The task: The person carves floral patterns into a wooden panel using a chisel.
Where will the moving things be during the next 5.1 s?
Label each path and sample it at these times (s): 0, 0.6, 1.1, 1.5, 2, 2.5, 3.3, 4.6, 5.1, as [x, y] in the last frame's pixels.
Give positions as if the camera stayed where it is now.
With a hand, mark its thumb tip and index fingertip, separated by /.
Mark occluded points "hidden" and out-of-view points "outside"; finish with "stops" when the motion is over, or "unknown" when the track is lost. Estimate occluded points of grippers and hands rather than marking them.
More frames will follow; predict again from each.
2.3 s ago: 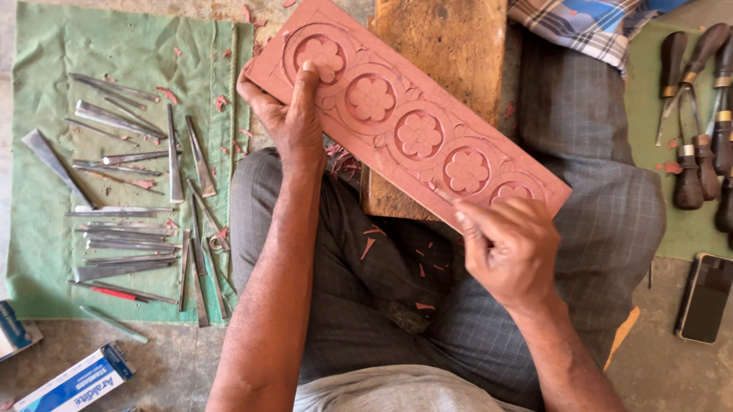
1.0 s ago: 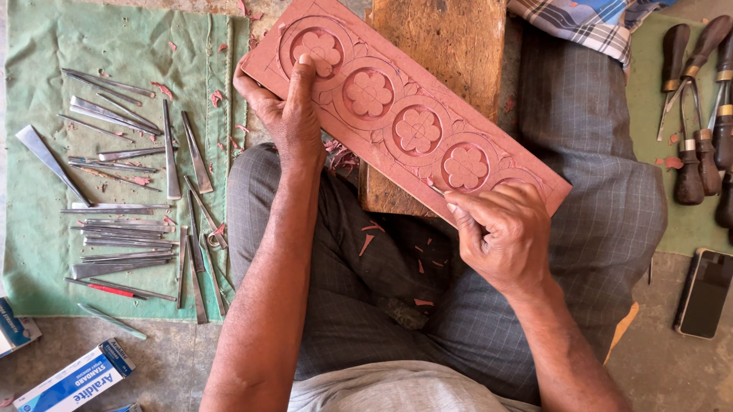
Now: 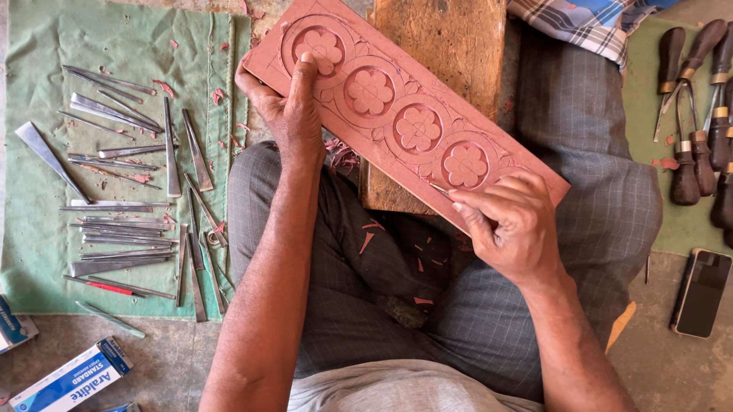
reddish wooden panel with carved flowers: [409, 125] [416, 121] [497, 136] [355, 95] [436, 210] [438, 145] [431, 144] [422, 115] [419, 115]
small thin steel carving chisel: [449, 195] [459, 184] hidden hidden hidden [471, 201] [467, 202] [444, 173] [441, 174]
left hand: [305, 59]/[261, 45] [315, 55]/[249, 61] [458, 127]/[389, 9] [356, 35]/outside [294, 129]/outside [636, 250]/[408, 11] [578, 248]/[473, 194] [304, 42]/[283, 26] [308, 44]/[292, 33]
right hand: [459, 201]/[457, 195] [475, 192]/[473, 179] [424, 126]/[421, 112] unknown

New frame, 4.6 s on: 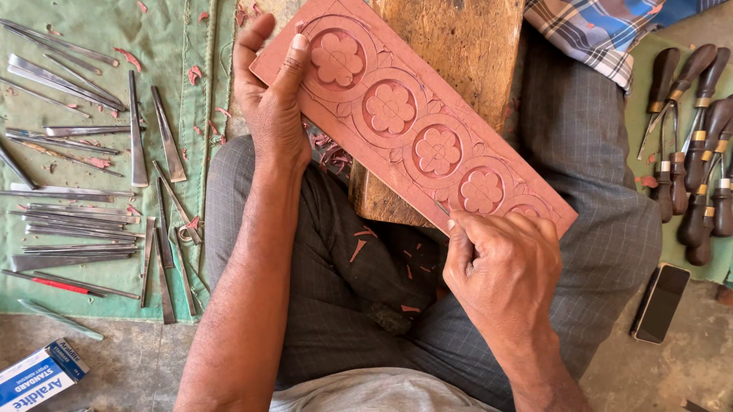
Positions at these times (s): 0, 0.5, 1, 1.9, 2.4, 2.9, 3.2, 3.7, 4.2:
small thin steel carving chisel: [447, 212] [441, 210] [485, 182] [438, 208] [435, 204] [466, 207] [441, 206] [435, 203] [447, 194]
left hand: [296, 46]/[270, 21] [301, 49]/[281, 32] [303, 46]/[269, 28] [293, 37]/[236, 13] [305, 39]/[279, 32] [333, 59]/[254, 29] [363, 92]/[250, 29] [325, 69]/[275, 35] [324, 68]/[278, 36]
right hand: [457, 223]/[455, 212] [448, 218]/[449, 213] [483, 205]/[487, 188] [447, 220]/[448, 212] [442, 211]/[441, 206] [469, 212]/[472, 203] [451, 219]/[452, 212] [442, 211]/[441, 205] [450, 200]/[452, 191]

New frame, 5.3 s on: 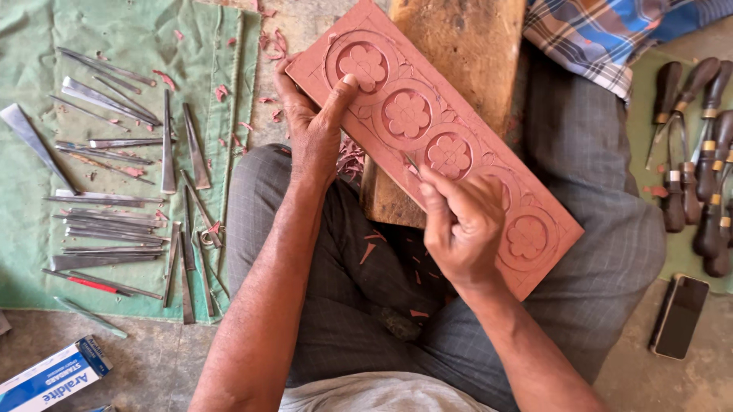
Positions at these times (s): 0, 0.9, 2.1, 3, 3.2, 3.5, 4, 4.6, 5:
small thin steel carving chisel: [415, 166] [430, 194] [435, 194] [423, 183] [420, 182] [433, 193] [428, 194] [419, 186] [428, 189]
left hand: [347, 81]/[308, 55] [318, 57]/[285, 33] [332, 61]/[317, 58] [332, 63]/[315, 58] [332, 64]/[314, 60] [335, 66]/[314, 59] [393, 137]/[324, 54] [324, 91]/[293, 55] [324, 92]/[293, 55]
right hand: [427, 184]/[427, 171] [440, 201]/[441, 195] [441, 203]/[442, 193] [431, 192]/[430, 185] [427, 189]/[428, 180] [442, 199]/[443, 187] [435, 208]/[434, 197] [426, 194]/[424, 185] [435, 196]/[434, 187]

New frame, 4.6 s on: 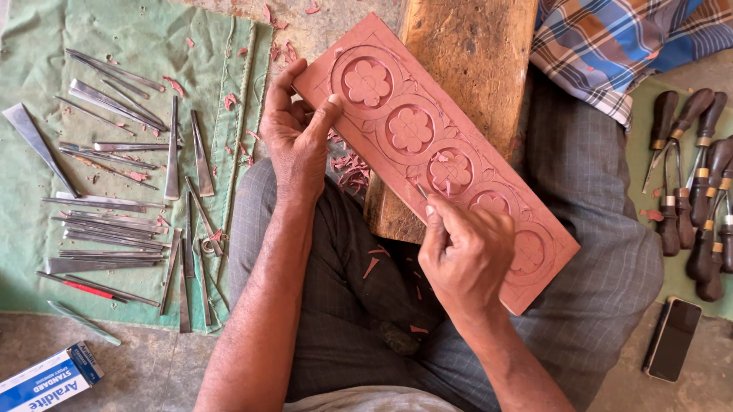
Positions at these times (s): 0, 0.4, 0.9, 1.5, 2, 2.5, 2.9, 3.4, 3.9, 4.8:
reddish wooden panel with carved flowers: [439, 158] [441, 158] [439, 157] [440, 158] [442, 158] [443, 161] [441, 159] [435, 158] [430, 160] [445, 197]
small thin steel carving chisel: [426, 197] [435, 201] [427, 194] [432, 201] [428, 194] [434, 201] [426, 192] [454, 205] [521, 162] [496, 210]
left hand: [335, 99]/[305, 62] [334, 101]/[305, 63] [335, 100]/[306, 63] [336, 100]/[309, 64] [337, 101]/[309, 64] [337, 101]/[311, 64] [336, 101]/[308, 65] [395, 138]/[313, 64] [431, 146]/[400, 106] [437, 162]/[377, 71]
right hand: [433, 205]/[431, 196] [442, 207]/[441, 198] [436, 206]/[433, 198] [439, 210]/[439, 201] [435, 202]/[433, 197] [441, 213]/[443, 202] [434, 205]/[434, 192] [461, 215]/[464, 202] [521, 178]/[527, 168] [497, 221]/[501, 214]

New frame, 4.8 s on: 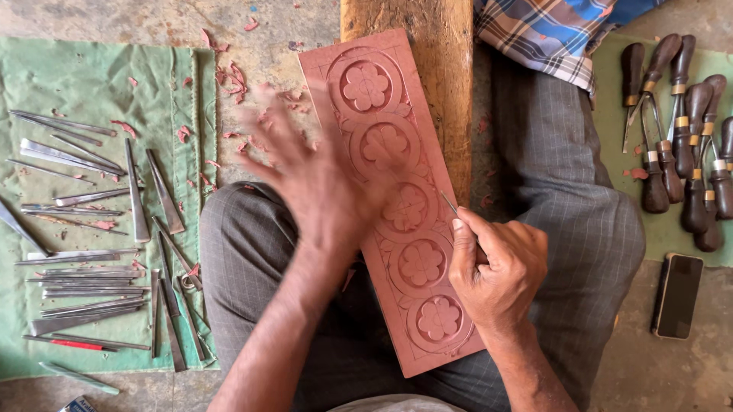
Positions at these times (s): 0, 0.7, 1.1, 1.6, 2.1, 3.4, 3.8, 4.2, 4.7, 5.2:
reddish wooden panel with carved flowers: [401, 204] [401, 202] [400, 203] [402, 204] [402, 208] [406, 216] [406, 216] [401, 202] [403, 185] [399, 181]
small thin steel carving chisel: [454, 208] [445, 204] [437, 190] [436, 186] [436, 193] [473, 210] [475, 209] [504, 263] [478, 238] [476, 237]
left hand: [391, 167]/[306, 90] [333, 105]/[297, 61] [333, 106]/[299, 63] [336, 108]/[302, 64] [336, 108]/[301, 66] [314, 109]/[289, 80] [319, 109]/[294, 80] [413, 204]/[365, 122] [394, 168]/[330, 100] [378, 160]/[328, 102]
right hand: [457, 218]/[459, 212] [447, 215]/[451, 207] [442, 204]/[443, 193] [441, 200]/[440, 187] [440, 212]/[441, 195] [475, 229]/[479, 211] [481, 226]/[485, 215] [506, 274]/[513, 264] [479, 246]/[483, 240] [474, 241]/[477, 233]

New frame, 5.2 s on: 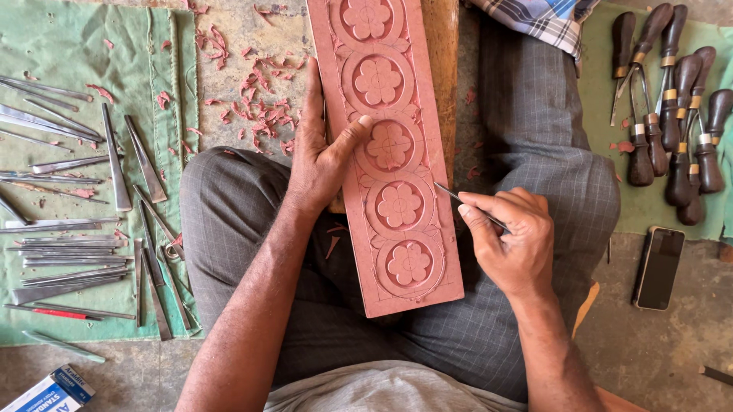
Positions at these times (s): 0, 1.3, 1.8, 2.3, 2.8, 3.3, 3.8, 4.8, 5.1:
reddish wooden panel with carved flowers: [387, 144] [392, 149] [394, 145] [389, 146] [391, 146] [390, 148] [393, 154] [411, 164] [399, 151]
small thin steel carving chisel: [464, 201] [478, 200] [456, 202] [451, 200] [446, 198] [445, 203] [469, 200] [500, 214] [464, 208]
left hand: [366, 122]/[314, 59] [400, 137]/[325, 60] [370, 121]/[346, 69] [364, 95]/[300, 33] [364, 98]/[303, 32] [362, 99]/[302, 37] [371, 101]/[303, 38] [392, 186]/[399, 130] [443, 220]/[385, 118]
right hand: [462, 206]/[465, 197] [484, 207]/[485, 195] [461, 213]/[465, 206] [458, 212]/[460, 207] [449, 207]/[452, 199] [450, 214]/[451, 205] [472, 220]/[475, 206] [504, 234]/[507, 222] [471, 220]/[474, 210]

